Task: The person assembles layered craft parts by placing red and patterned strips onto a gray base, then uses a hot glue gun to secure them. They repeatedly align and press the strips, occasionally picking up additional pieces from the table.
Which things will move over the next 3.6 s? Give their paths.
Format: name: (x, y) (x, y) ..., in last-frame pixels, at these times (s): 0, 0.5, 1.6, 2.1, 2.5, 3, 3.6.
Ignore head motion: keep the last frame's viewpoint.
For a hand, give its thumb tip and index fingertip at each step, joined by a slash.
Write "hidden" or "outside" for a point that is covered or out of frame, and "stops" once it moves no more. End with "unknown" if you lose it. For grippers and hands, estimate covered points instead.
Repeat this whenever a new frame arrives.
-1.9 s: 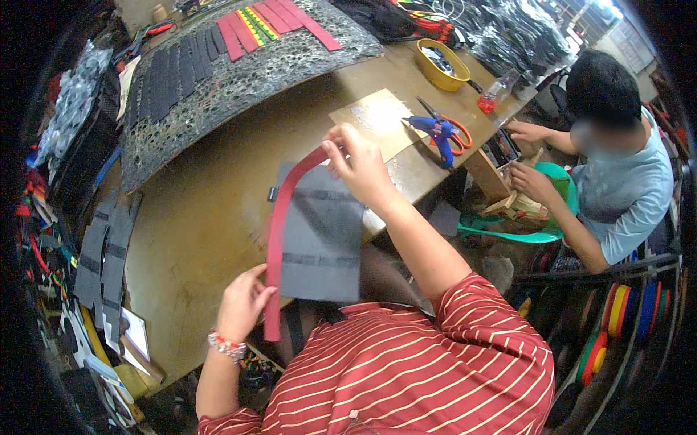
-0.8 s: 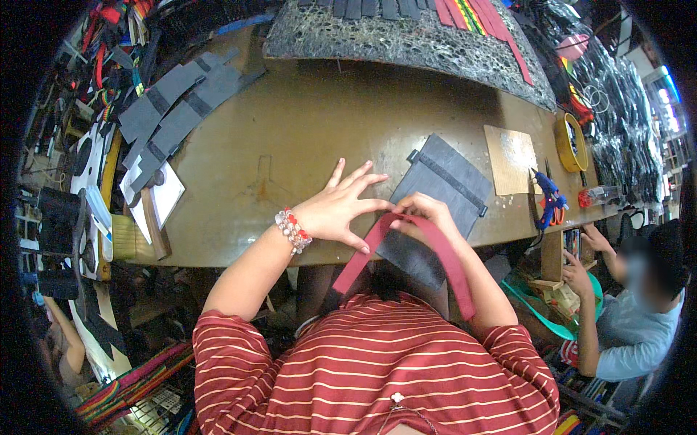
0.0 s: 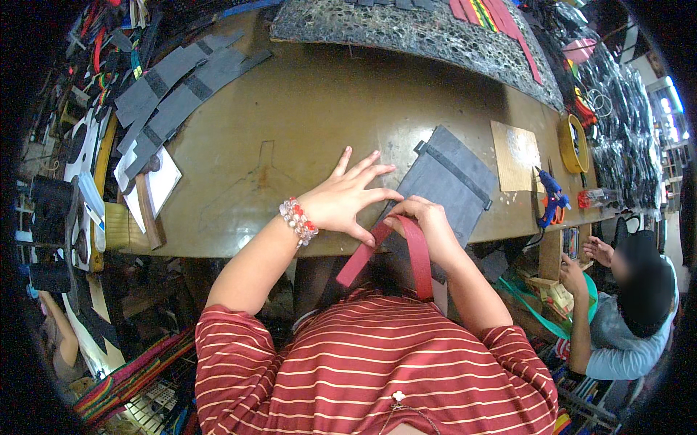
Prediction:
red strip: (401, 222) (395, 218) (410, 184) (413, 179) (412, 183) (411, 181) (406, 196)
gray panel with black straps: (443, 190) (443, 190) (433, 220) (435, 214) (433, 215) (429, 221) (425, 231)
left hand: (369, 244)/(398, 197) (376, 235)/(393, 191) stops
right hand: (390, 224)/(392, 217) (389, 221)/(392, 209) (409, 183)/(418, 179) (438, 144)/(442, 147) (437, 143)/(442, 146) (431, 146)/(439, 147) (441, 135)/(445, 143)

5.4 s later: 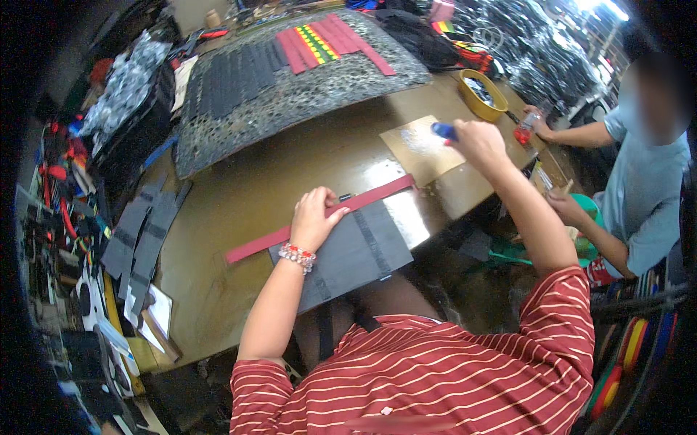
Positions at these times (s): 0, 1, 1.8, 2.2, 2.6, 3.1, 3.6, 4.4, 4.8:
red strip: (334, 210) (334, 215) (347, 207) (312, 218) stops
blue hot glue gun: (446, 132) (361, 200) (470, 160) stops
wooden drawer: (550, 177) hidden hidden hidden hidden hidden hidden (531, 197) (534, 203)
left hand: (347, 211)/(331, 202) (346, 216)/(338, 193) (348, 215)/(341, 198) (349, 214)/(348, 206) (347, 211)/(349, 202) (350, 210)/(349, 200) (316, 227)/(304, 202) (262, 244)/(264, 253) (259, 246)/(260, 249)
right hand: (445, 144)/(460, 137) (369, 211)/(383, 190) (390, 208)/(390, 192) (376, 214)/(373, 199) (377, 213)/(374, 199) (374, 211)/(372, 197) (515, 196)/(511, 194) (528, 243)/(514, 241) (548, 259)/(533, 260)

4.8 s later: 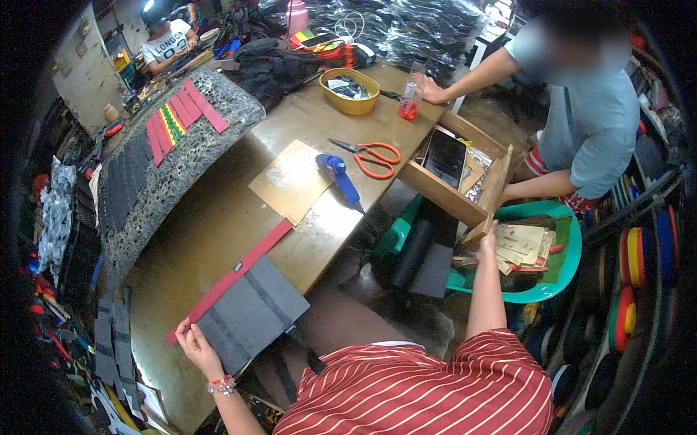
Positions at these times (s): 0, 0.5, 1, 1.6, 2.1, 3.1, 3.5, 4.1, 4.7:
black smartphone: (444, 157) (447, 146) (470, 163) stops
left hand: (193, 326)/(198, 327) (194, 325)/(200, 338) (197, 325)/(201, 341) (198, 326)/(201, 343) (200, 325)/(203, 342) (204, 326)/(204, 345) (206, 328)/(205, 347) stops
right hand: (496, 221)/(482, 227) (432, 166)/(425, 167) (447, 159)/(447, 156) (488, 185)/(487, 180) (486, 182)/(484, 178) (493, 178)/(489, 167) (494, 171)/(493, 163) (432, 171)/(426, 169) (478, 159)/(486, 152)

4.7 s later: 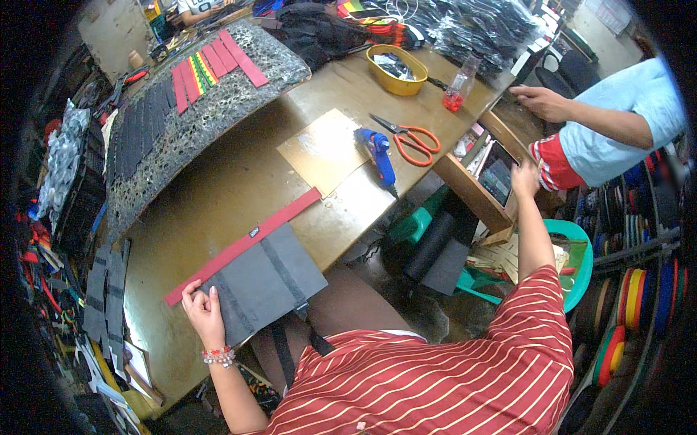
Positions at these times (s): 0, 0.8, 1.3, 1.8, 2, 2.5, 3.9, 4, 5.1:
red strip: hidden hidden hidden hidden hidden hidden (151, 255) (155, 263) (233, 234)
wooden drawer: (487, 172) (472, 148) hidden hidden hidden hidden hidden hidden hidden
left hand: (212, 290)/(207, 310) (205, 289)/(206, 305) (181, 411)/(172, 406) outside outside outside (204, 334)/(209, 306) (212, 330)/(226, 314) (180, 257)/(183, 256)
right hand: (510, 165)/(518, 160) (480, 126)/(476, 143) (457, 163)/(469, 149) (327, 204)/(329, 194) (326, 206)/(328, 199) (332, 205)/(333, 201) (221, 331)/(219, 321) (239, 349)/(236, 336) (276, 213)/(274, 201)

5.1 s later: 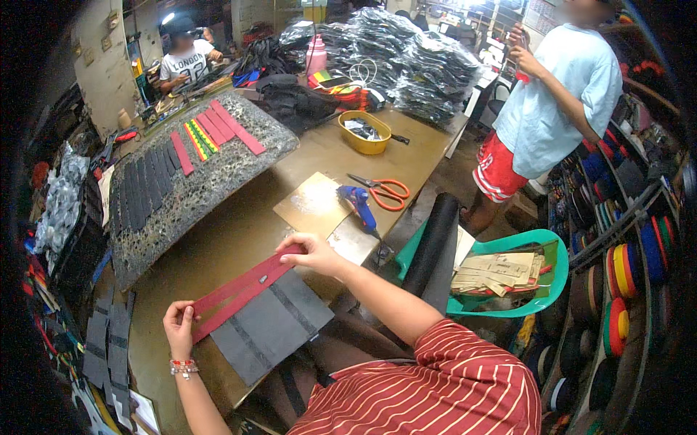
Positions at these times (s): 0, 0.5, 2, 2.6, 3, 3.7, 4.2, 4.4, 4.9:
red strip: (242, 283) (233, 282) (236, 276) (244, 298) (248, 301) (254, 309) (254, 310) (253, 309) (205, 282)
left hand: (191, 306)/(194, 306) (183, 307)/(183, 305) (184, 307)/(183, 306) (202, 334)/(201, 336) (205, 334)/(203, 334) (209, 342)/(207, 343) (209, 342)/(208, 344) (209, 343)/(207, 344) (180, 337)/(184, 337)
right hand: (280, 262)/(277, 252) (276, 257)/(280, 254) (287, 244)/(286, 243) (291, 255)/(291, 254) (296, 254)/(296, 253) (302, 262)/(302, 258) (303, 260)/(303, 257) (303, 260)/(303, 257) (273, 281)/(265, 273)

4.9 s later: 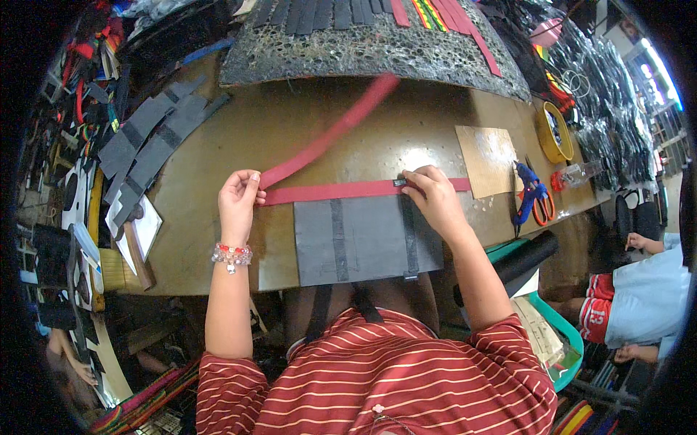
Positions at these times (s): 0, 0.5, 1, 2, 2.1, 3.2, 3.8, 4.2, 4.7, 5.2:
red strip: (331, 136) (336, 160) (336, 157) (358, 199) (358, 200) (359, 203) (357, 205) (359, 208) stops
left hand: (255, 174)/(257, 175) (262, 175)/(264, 176) (261, 173)/(263, 173) (280, 197)/(278, 194) (280, 197)/(278, 195) (276, 201)/(272, 202) (278, 204)/(275, 200) (281, 209)/(276, 207) (281, 206)/(277, 205) (292, 209)/(290, 202)
right hand: (406, 190)/(405, 176) (405, 197)/(404, 186) (400, 199)/(398, 189) (438, 193)/(439, 192) (436, 193)/(438, 191) (432, 195)/(433, 193) (434, 196)/(435, 193) (436, 198)/(437, 197) (436, 198)/(439, 196) (433, 204)/(436, 183)

